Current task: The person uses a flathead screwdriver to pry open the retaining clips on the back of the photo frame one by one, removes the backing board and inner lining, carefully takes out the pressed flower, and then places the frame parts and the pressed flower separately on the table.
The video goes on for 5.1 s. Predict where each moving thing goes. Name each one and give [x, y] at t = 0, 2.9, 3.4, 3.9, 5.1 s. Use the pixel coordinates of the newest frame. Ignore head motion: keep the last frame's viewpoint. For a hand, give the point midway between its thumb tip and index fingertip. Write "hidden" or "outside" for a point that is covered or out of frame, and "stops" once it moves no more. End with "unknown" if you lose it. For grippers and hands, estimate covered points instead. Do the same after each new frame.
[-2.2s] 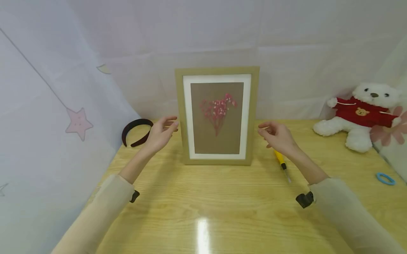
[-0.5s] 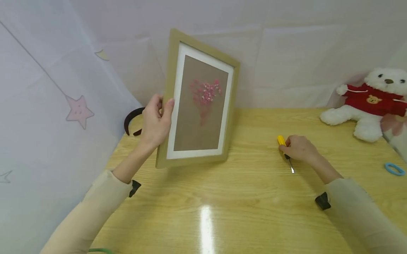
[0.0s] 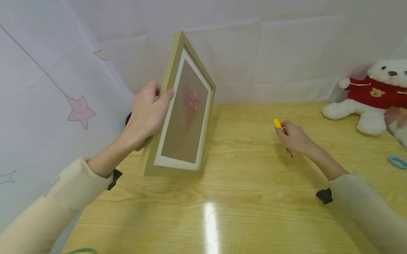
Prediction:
wooden photo frame with pressed flower: [185, 109] [230, 150] [230, 148] stops
yellow-handled flathead screwdriver: [282, 135] [314, 131] [298, 131] [290, 132] [230, 116]
left hand: [164, 94] [260, 144] unknown
right hand: [271, 128] [289, 122] [278, 124] [272, 128] [228, 118]

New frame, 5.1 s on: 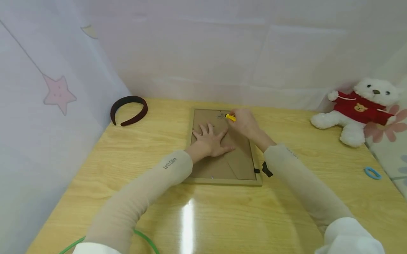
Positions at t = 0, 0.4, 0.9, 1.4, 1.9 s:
right hand: [224, 117] [221, 122] [218, 124] [212, 126] [220, 107]

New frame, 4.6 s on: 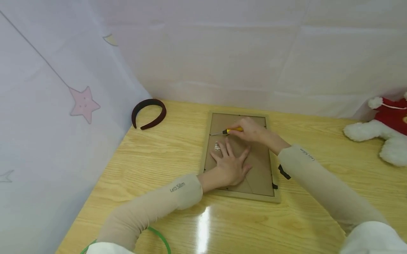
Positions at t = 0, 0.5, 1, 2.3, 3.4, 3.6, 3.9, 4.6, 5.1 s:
yellow-handled flathead screwdriver: [229, 131] [228, 133] [222, 128] hidden [270, 128] [272, 131] [268, 134] [255, 112] [246, 118]
left hand: [246, 156] [248, 159] [251, 160] [250, 161] [251, 161] [251, 162] [247, 159] [244, 157] [244, 157]
right hand: [222, 131] [221, 133] [217, 130] [202, 123] [262, 129] [264, 132] [262, 134] [245, 113] [239, 119]

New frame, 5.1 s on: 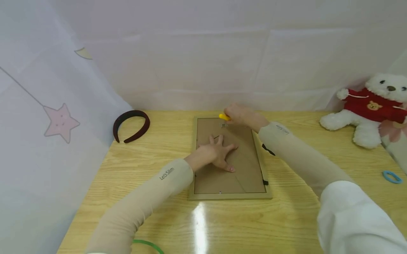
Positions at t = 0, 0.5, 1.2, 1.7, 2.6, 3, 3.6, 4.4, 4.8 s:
yellow-handled flathead screwdriver: [230, 119] [226, 123] [236, 115] [250, 110] [238, 118] [249, 121] [251, 116] [258, 118] [243, 137]
right hand: [223, 121] [220, 123] [227, 115] [241, 110] [230, 117] [243, 124] [246, 126] [250, 125] [230, 147]

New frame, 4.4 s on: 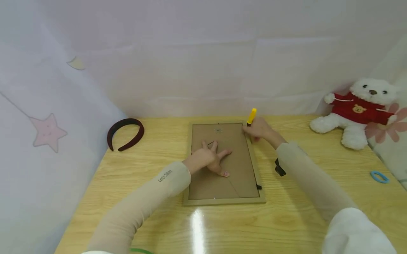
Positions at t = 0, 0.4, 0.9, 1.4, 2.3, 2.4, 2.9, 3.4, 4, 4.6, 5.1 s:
yellow-handled flathead screwdriver: [250, 122] [235, 141] [219, 170] [216, 171] [216, 171] [216, 172] [215, 171] [216, 172] [214, 172] [215, 173] [213, 182]
left hand: [226, 162] [225, 161] [221, 158] [218, 157] [217, 154] [216, 154] [218, 154] [216, 154] [213, 156] stops
right hand: [242, 130] [223, 151] [210, 180] [209, 180] [208, 179] [207, 180] [206, 178] [210, 163] [206, 165] [207, 168] [204, 177]

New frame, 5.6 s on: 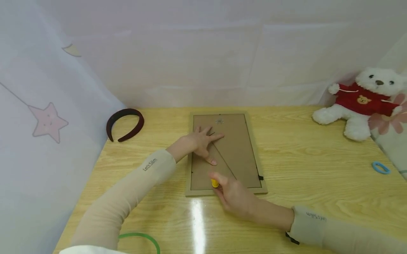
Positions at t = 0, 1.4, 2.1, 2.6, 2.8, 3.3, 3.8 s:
yellow-handled flathead screwdriver: [216, 184] [215, 167] [215, 168] [212, 170] [210, 168] [207, 166] hidden
left hand: [215, 149] [214, 148] [214, 148] [214, 148] [214, 147] [213, 144] [214, 140]
right hand: [206, 183] [208, 168] [213, 172] [207, 173] [207, 172] [202, 167] [188, 166]

